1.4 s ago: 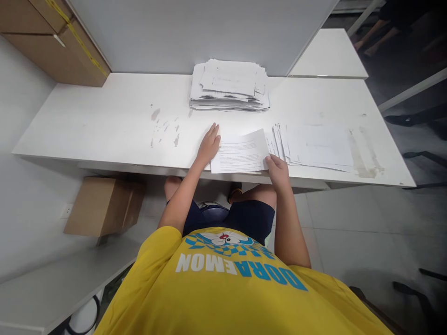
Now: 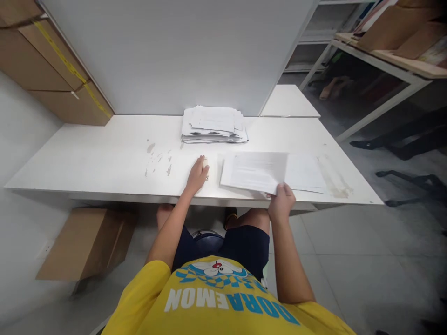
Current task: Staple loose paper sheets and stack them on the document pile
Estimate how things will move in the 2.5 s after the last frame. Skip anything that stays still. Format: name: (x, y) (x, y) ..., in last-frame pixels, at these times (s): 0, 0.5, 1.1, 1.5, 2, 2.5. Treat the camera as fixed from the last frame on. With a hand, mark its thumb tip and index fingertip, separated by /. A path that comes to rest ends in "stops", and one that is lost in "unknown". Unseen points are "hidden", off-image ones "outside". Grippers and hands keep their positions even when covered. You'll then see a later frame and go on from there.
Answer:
printed text sheet: (254, 172) (221, 120) (213, 115) stops
plain white sheet: (302, 172) (302, 172) (298, 165) (284, 169) (232, 181) (236, 189)
right hand: (279, 181)/(275, 184) (244, 122)/(239, 126) (259, 161)/(272, 153) (274, 184)/(273, 177) (217, 214)/(218, 192) (218, 212)/(214, 192)

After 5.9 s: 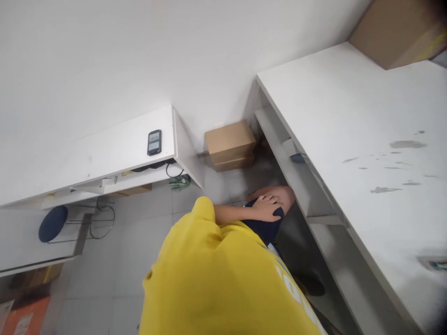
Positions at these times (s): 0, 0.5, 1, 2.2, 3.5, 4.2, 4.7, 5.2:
left hand: (281, 218)/(285, 207) (294, 191)/(292, 178) (298, 189)/(294, 175) (363, 199)/(372, 195) (405, 252)/(406, 238) (395, 246)/(413, 243) (404, 244)/(430, 240) (408, 244)/(436, 239)

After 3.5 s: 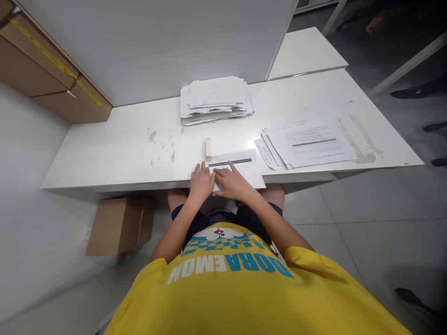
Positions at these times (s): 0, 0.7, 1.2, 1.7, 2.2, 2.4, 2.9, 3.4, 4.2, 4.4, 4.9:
sheet with black stripe: (236, 170) (234, 173) (234, 170) (233, 169) (231, 160) (231, 157) (231, 156) (231, 155) (227, 44) (212, 96) (212, 92)
small cream stapler: (208, 148) (208, 148) (208, 148) (208, 148) (208, 148) (207, 146) (205, 142) (203, 140) (204, 150) (205, 149) (207, 143)
left hand: (213, 174)/(208, 168) (210, 176)/(210, 168) (210, 172)/(209, 162) (210, 170)/(208, 159) (205, 156)/(204, 150) (210, 154)/(210, 140) (210, 155)/(209, 143) (210, 155)/(207, 141) (210, 157)/(201, 146) (209, 158)/(201, 147) (212, 153)/(202, 142)
right hand: (214, 192)/(211, 177) (215, 178)/(214, 162) (214, 173)/(214, 158) (213, 178)/(211, 162) (213, 168)/(214, 152) (212, 164)/(213, 149) (212, 164)/(213, 149) (228, 176)/(225, 163) (218, 75)/(215, 65) (203, 104)/(205, 101) (291, 172)/(302, 157)

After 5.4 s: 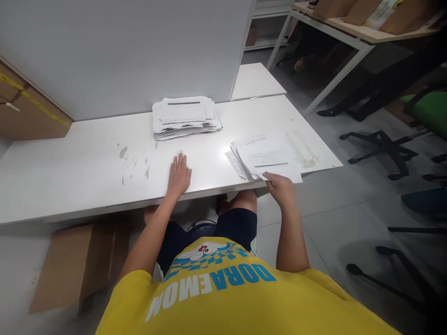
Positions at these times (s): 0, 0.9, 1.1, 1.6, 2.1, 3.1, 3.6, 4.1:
sheet with text and dark stripe: (272, 166) (207, 186) (208, 184) (205, 175) (204, 174) (205, 175) (210, 181) (298, 89)
left hand: (190, 168)/(185, 155) (185, 169)/(188, 159) (186, 175)/(188, 159) (182, 176)/(187, 160) stops
right hand: (268, 179)/(262, 173) (201, 206)/(190, 197) (200, 205)/(190, 195) (191, 196)/(187, 185) (186, 180)/(182, 169) (184, 186)/(180, 172) (217, 198)/(202, 188) (240, 127)/(257, 96)

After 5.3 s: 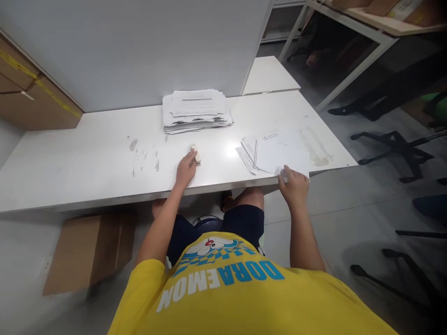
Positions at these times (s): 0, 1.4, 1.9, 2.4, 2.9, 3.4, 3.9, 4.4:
plain white sheet: (283, 155) (278, 148) (268, 139) (220, 169) (220, 179) (220, 178) (213, 171) (213, 156)
right hand: (279, 174)/(282, 165) (268, 161)/(266, 160) (280, 154)/(279, 149) (234, 178)/(233, 176) (224, 192)/(227, 194) (223, 190)/(225, 191) (215, 177)/(218, 181) (207, 164)/(205, 163)

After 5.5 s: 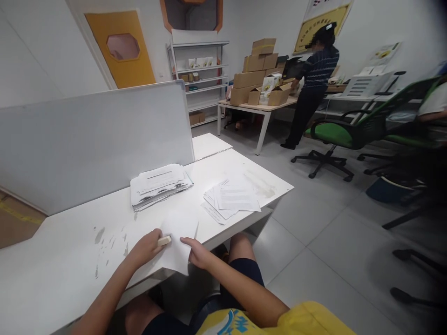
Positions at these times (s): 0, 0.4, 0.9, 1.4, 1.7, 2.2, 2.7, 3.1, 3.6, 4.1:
plain white sheet: (178, 240) (179, 246) (185, 242) (190, 245) (194, 255) (197, 250) (203, 292) (197, 316) (163, 246) (176, 237)
small cream stapler: (163, 241) (163, 241) (171, 266) (178, 269) (184, 272) (182, 278) (188, 280) (190, 285) (183, 279) (193, 266)
left hand: (164, 243)/(161, 240) (168, 241)/(162, 231) (180, 263)/(181, 261) (183, 268)/(182, 264) (188, 271)/(189, 262) (188, 278)/(182, 268) (197, 294)/(199, 270) (195, 290)/(198, 277) (178, 274)/(181, 267) (192, 262)/(190, 253)
right hand: (180, 240)/(177, 240) (184, 243)/(180, 236) (198, 252)/(193, 250) (207, 246)/(199, 246) (210, 246)/(198, 248) (216, 245)/(207, 251) (218, 259)/(198, 269) (222, 276)/(197, 276) (228, 263)/(221, 267) (191, 274)/(186, 255)

